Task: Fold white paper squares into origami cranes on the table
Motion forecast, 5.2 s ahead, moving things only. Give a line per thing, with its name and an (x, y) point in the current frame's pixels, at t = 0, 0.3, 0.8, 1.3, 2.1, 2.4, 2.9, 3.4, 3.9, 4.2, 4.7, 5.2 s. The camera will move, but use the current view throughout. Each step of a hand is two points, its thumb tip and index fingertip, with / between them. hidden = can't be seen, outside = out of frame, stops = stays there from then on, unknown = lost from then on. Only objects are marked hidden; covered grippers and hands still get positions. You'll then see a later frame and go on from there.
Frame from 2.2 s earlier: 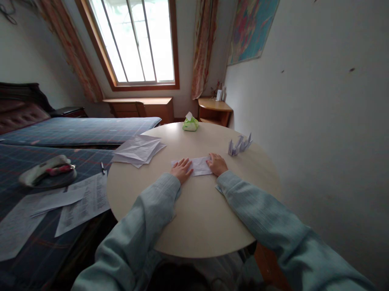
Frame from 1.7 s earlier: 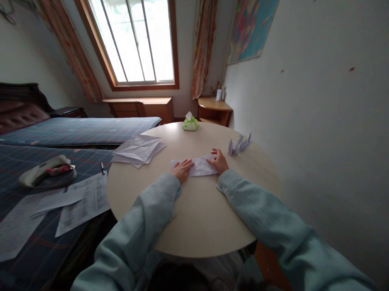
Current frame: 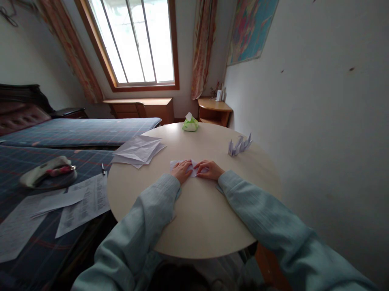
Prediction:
white folded origami paper: (192, 169) (192, 169) (192, 169) (192, 169) (191, 170) (185, 167) (181, 166) (181, 165) (190, 180) (191, 176) (185, 155) (196, 166)
right hand: (197, 175)/(197, 175) (196, 175)/(197, 175) (196, 175)/(196, 175) (196, 176)/(196, 175) (199, 170)/(193, 167) (198, 169)/(193, 168) (201, 165)/(198, 164) (202, 165)/(197, 162) (201, 167)/(197, 166) (202, 163)/(201, 159) (202, 161)/(203, 156) (201, 159)/(202, 157)

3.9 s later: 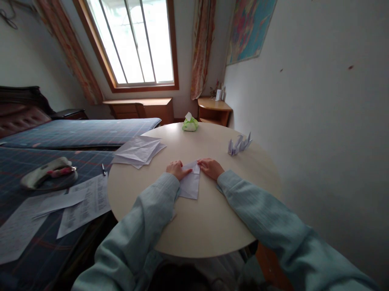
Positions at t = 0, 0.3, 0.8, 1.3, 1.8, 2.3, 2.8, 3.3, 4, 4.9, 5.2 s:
white folded origami paper: (190, 179) (191, 176) (185, 155) (196, 165) (197, 180) (194, 177) (197, 173) (191, 173) stops
left hand: (191, 169)/(183, 167) (188, 167)/(184, 168) (172, 157)/(175, 155) (185, 171)/(193, 170) (188, 173)/(193, 177) (191, 171)/(189, 162) (191, 170)/(195, 165) (188, 168)/(192, 167) (186, 168)/(191, 168) (185, 169)/(195, 167) (186, 168)/(194, 167)
right hand: (200, 166)/(197, 165) (202, 162)/(200, 158) (202, 160)/(203, 156) (201, 159)/(202, 157) (199, 167)/(199, 159) (200, 167)/(203, 155) (206, 162)/(207, 162) (203, 168)/(196, 169) (201, 172)/(198, 174) (201, 171)/(197, 174) (200, 170)/(194, 170)

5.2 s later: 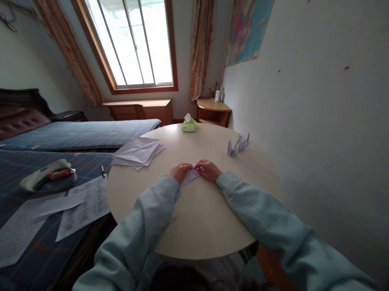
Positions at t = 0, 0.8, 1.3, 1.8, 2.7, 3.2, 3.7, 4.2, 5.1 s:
white folded origami paper: (191, 175) (193, 173) (199, 169) (198, 170) (197, 166) (192, 163) (191, 156) (194, 159) (196, 162)
left hand: (186, 169)/(194, 168) (192, 167)/(191, 168) (193, 168)/(193, 167) (192, 169)/(193, 165) (185, 168)/(192, 166) (184, 164)/(188, 162) (184, 156)/(187, 160) (186, 158)/(188, 161) (188, 161)/(189, 163)
right hand: (200, 170)/(194, 171) (198, 169)/(192, 166) (208, 171)/(206, 167) (202, 163)/(202, 156) (202, 162)/(198, 160) (201, 162)/(198, 162) (200, 159)/(198, 164) (201, 157)/(198, 160) (203, 155)/(200, 158)

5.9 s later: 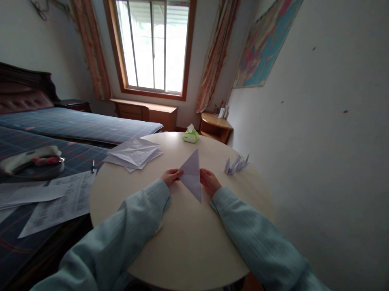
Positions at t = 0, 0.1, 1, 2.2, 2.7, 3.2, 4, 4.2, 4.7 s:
left hand: (183, 172)/(184, 173) (183, 172)/(184, 173) (184, 173)/(185, 174) (185, 173)/(185, 174) (190, 179)/(193, 168) (196, 182)/(193, 166) (184, 175)/(188, 170) (181, 176)/(187, 169) (180, 179)/(187, 172)
right hand: (200, 170)/(196, 172) (200, 170)/(196, 172) (199, 172)/(196, 173) (193, 177)/(192, 172) (195, 177)/(193, 176) (194, 175)/(194, 170) (198, 172)/(195, 172) (200, 173)/(196, 170) (203, 177)/(195, 174)

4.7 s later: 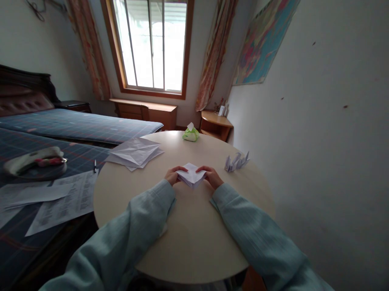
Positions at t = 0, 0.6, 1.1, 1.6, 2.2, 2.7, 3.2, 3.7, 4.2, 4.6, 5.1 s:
white folded origami paper: (191, 175) (190, 182) (191, 179) (190, 181) (189, 181) (190, 178) (189, 178) (189, 177) (189, 178) (188, 180) (190, 177)
left hand: (181, 177)/(188, 170) (177, 179)/(187, 178) (184, 180)/(189, 178) (186, 181)/(190, 172) (194, 185)/(189, 171) (194, 191)/(191, 173) (195, 192)/(195, 176) (192, 190)/(198, 180) (190, 183)/(194, 178) (185, 173)/(186, 171) (181, 172)/(185, 170)
right hand: (204, 175)/(196, 172) (198, 178)/(193, 179) (197, 178)/(193, 173) (192, 182)/(187, 172) (191, 181)/(190, 170) (194, 178)/(192, 169) (194, 178)/(192, 169) (194, 178)/(192, 170) (193, 178)/(192, 170) (191, 178)/(191, 172) (195, 175)/(195, 176)

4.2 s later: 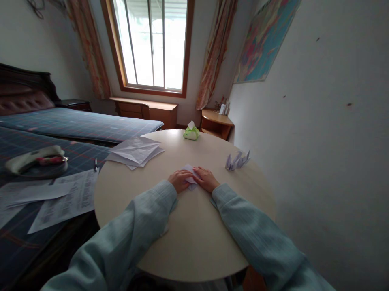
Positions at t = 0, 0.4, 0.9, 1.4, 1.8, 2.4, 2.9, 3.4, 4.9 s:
white folded origami paper: (190, 177) (188, 179) (191, 176) (189, 174) (189, 174) (188, 173) (184, 170) (185, 171) (188, 174)
left hand: (190, 182)/(195, 178) (186, 172)/(187, 170) (181, 171)/(186, 169) (195, 188)/(197, 176) (195, 187)/(195, 174) (195, 186)/(192, 166) (191, 181)/(186, 162) (186, 175)/(186, 166) (188, 182)/(193, 176)
right hand: (193, 177)/(192, 169) (192, 178)/(191, 171) (195, 174)/(195, 175) (201, 175)/(199, 175) (199, 175)/(200, 176) (197, 172)/(202, 176) (195, 175)/(191, 172) (201, 173)/(194, 171) (197, 174)/(193, 173)

